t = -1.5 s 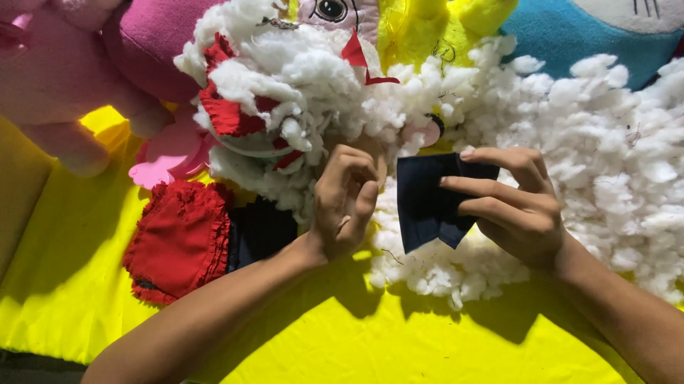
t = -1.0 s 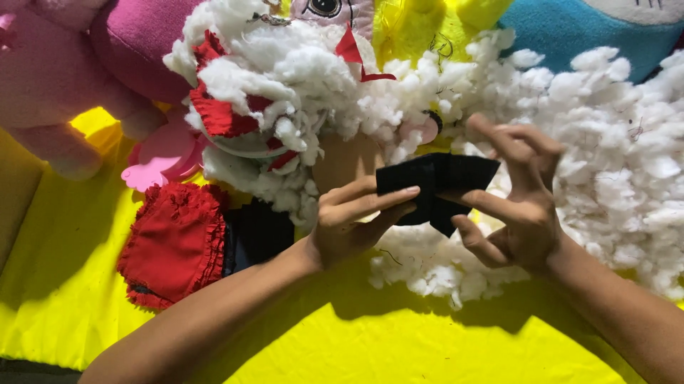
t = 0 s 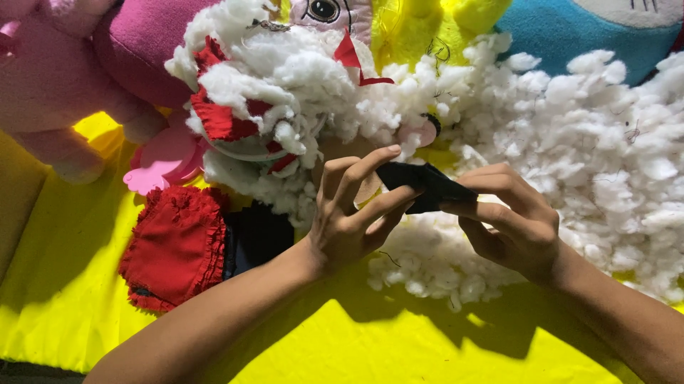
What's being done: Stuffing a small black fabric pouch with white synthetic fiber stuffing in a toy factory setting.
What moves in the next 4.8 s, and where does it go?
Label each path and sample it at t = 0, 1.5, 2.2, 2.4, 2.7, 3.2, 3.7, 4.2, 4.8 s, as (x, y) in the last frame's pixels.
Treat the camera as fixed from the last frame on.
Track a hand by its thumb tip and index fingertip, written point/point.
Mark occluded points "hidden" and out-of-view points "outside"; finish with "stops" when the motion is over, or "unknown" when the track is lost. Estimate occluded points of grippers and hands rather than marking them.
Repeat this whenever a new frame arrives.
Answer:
small black fabric pouch: (430, 187) (428, 191) (423, 180) (430, 184) (427, 186) (404, 165) (418, 175) (432, 192) (430, 198)
tuft of white fiber stuffing: hidden hidden hidden hidden hidden hidden (438, 198) (422, 212) hidden
left hand: (409, 197)/(413, 189) (406, 217)/(409, 212) (405, 213)/(408, 205) (410, 213)/(419, 214) (403, 211)/(404, 207) (397, 199)/(391, 187) (402, 211)/(401, 205) (408, 216)/(401, 227) (399, 215)/(408, 221)
right hand: (454, 209)/(452, 208) (448, 214)/(426, 195) (448, 211)/(433, 169) (447, 209)/(436, 177) (452, 208)/(443, 182) (423, 251)/(401, 236) (455, 208)/(462, 192) (449, 209)/(453, 208) (445, 228)/(445, 227)

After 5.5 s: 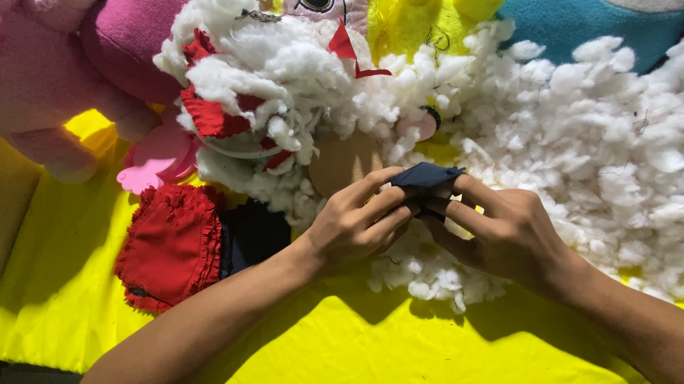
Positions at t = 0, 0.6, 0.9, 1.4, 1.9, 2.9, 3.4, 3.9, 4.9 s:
small black fabric pouch: (427, 181) (432, 184) (443, 190) (431, 203) (435, 220) (424, 221) (419, 209) (423, 214) (429, 211)
left hand: (405, 207)/(406, 206) (408, 210)/(414, 206) (414, 217)/(400, 172) (404, 216)/(413, 183) (407, 225)/(419, 193) (401, 216)/(417, 190) (401, 213)/(411, 184) (407, 212)/(416, 185) (408, 215)/(418, 187)
right hand: (442, 216)/(440, 208) (437, 216)/(445, 213) (453, 217)/(454, 215) (444, 229)/(450, 233) (436, 237)/(453, 246) (424, 256)/(425, 247) (427, 240)/(437, 232) (437, 237)/(435, 237) (440, 235)/(446, 231)

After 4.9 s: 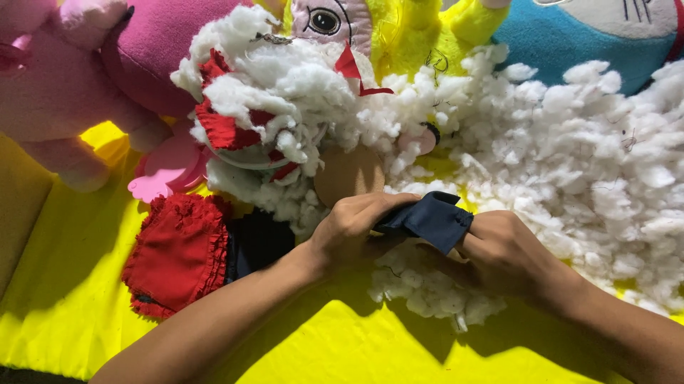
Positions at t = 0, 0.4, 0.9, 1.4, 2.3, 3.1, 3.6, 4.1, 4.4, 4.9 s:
small black fabric pouch: (430, 220) (407, 195) (399, 188) (408, 209) (430, 213) (436, 223) (431, 223) (430, 222) (427, 224) (429, 217)
left hand: (410, 223)/(420, 196) (400, 210)/(399, 176) (411, 206)/(407, 181) (404, 226)/(404, 188) (411, 242)/(416, 215) (411, 233)/(426, 202) (402, 239)/(418, 208) (405, 241)/(418, 211) (405, 239)/(416, 213) (414, 231)/(420, 212)
right hand: (441, 243)/(446, 239) (417, 290)/(415, 264) (432, 248)/(431, 242) (440, 225)/(429, 229) (446, 242)/(449, 238) (432, 252)/(417, 244) (427, 262)/(422, 250) (427, 265)/(429, 251) (425, 268)/(414, 242) (428, 261)/(418, 233)

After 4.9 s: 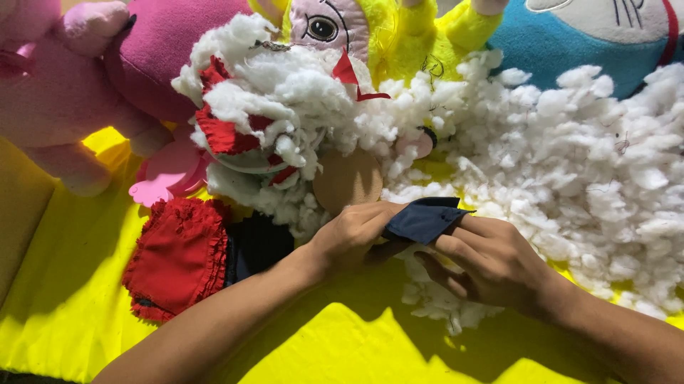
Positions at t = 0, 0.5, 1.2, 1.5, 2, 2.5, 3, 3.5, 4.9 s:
small black fabric pouch: (425, 220) (424, 218) (424, 217) (425, 219) (426, 222) (406, 196) (406, 199) (414, 209) (418, 208)
tuft of white fiber stuffing: hidden hidden hidden hidden hidden (403, 241) (401, 245) (419, 235) hidden
left hand: (411, 233)/(416, 214) (411, 232)/(409, 220) (413, 230)/(411, 218) (413, 232)/(412, 216) (410, 229)/(413, 211) (399, 211)/(401, 195) (397, 209)/(403, 190) (408, 226)/(405, 215) (405, 238)/(408, 202)
right hand: (424, 263)/(414, 236) (425, 256)/(417, 231) (431, 255)/(425, 235) (434, 259)/(426, 240) (437, 250)/(422, 237) (422, 259)/(419, 253) (425, 239)/(417, 240) (436, 233)/(424, 232) (428, 239)/(424, 230)

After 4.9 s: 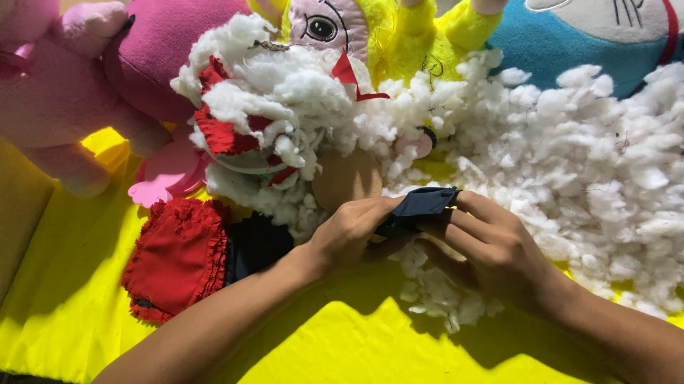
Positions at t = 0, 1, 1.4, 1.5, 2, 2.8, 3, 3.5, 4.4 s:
small black fabric pouch: (418, 208) (417, 210) (420, 210) (422, 211) (426, 207) (416, 193) (417, 189) (409, 210) (417, 229)
left hand: (405, 238)/(408, 202) (403, 237)/(410, 203) (408, 230)/(412, 206) (406, 230)/(410, 207) (408, 233)/(386, 212) (397, 219)/(395, 200) (397, 219)/(400, 199) (404, 230)/(407, 209) (407, 251)/(409, 231)
right hand: (428, 239)/(425, 230) (436, 232)/(433, 227) (433, 239)/(435, 228) (431, 239)/(435, 226) (445, 227)/(445, 231) (440, 226)/(451, 194) (439, 225)/(448, 202) (429, 242)/(439, 223) (436, 250)/(442, 240)

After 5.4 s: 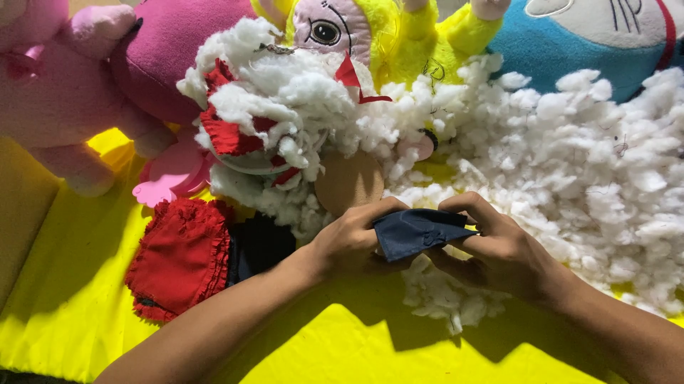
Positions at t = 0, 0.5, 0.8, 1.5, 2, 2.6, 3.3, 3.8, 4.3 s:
small black fabric pouch: (417, 231) (416, 226) (418, 229) (419, 231) (417, 233) (417, 231) (412, 207) (415, 217) (423, 227)
left hand: (409, 254)/(409, 237) (409, 247)/(409, 228) (405, 250)/(408, 231) (404, 254)/(407, 234) (406, 255)/(409, 237) (403, 249)/(406, 231) (397, 224)/(368, 202) (384, 242)/(395, 199) (404, 228)/(394, 200)
right hand: (435, 252)/(445, 247) (432, 257)/(431, 233) (429, 256)/(428, 233) (428, 253)/(433, 236) (426, 251)/(437, 239) (431, 256)/(431, 236) (441, 230)/(481, 180) (447, 220)/(429, 218) (439, 249)/(447, 184)

